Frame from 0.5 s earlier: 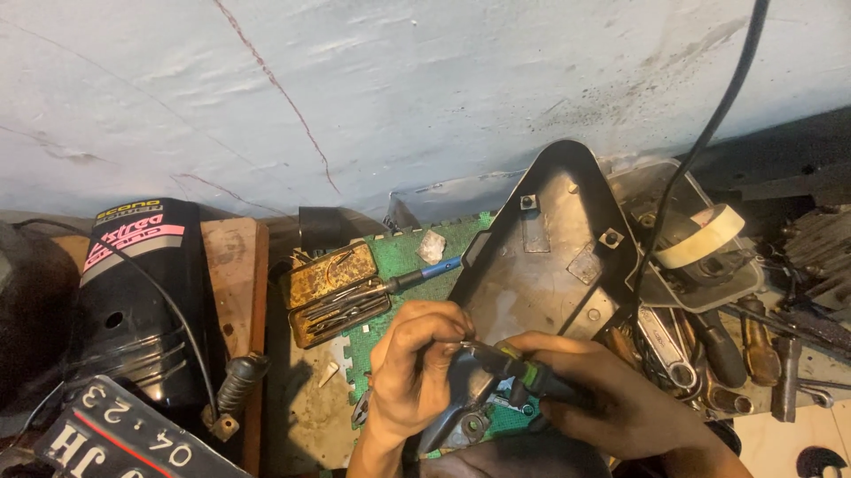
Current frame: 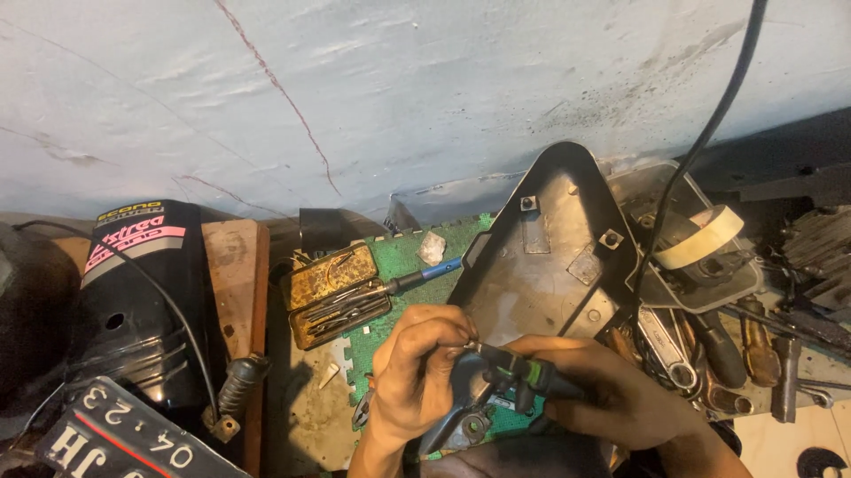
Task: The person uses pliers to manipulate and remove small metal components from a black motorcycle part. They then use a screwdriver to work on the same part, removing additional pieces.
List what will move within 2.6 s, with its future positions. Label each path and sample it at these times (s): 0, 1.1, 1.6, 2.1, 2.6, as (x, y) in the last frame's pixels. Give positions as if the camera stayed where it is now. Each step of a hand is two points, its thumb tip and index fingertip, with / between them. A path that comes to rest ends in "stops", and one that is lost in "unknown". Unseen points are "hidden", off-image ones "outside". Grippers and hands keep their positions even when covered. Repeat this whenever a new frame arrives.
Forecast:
pliers with green and black handles: (532, 372) (532, 369) (529, 352) (542, 337) (527, 320)
left hand: (462, 331)/(455, 327) (463, 335)/(457, 332) (465, 338)/(461, 331) (467, 349)/(462, 342) (458, 328)/(456, 322)
right hand: (548, 411)/(519, 362) (548, 408)/(521, 357) (540, 396)/(526, 354) (539, 364)/(546, 339) (502, 350)/(491, 327)

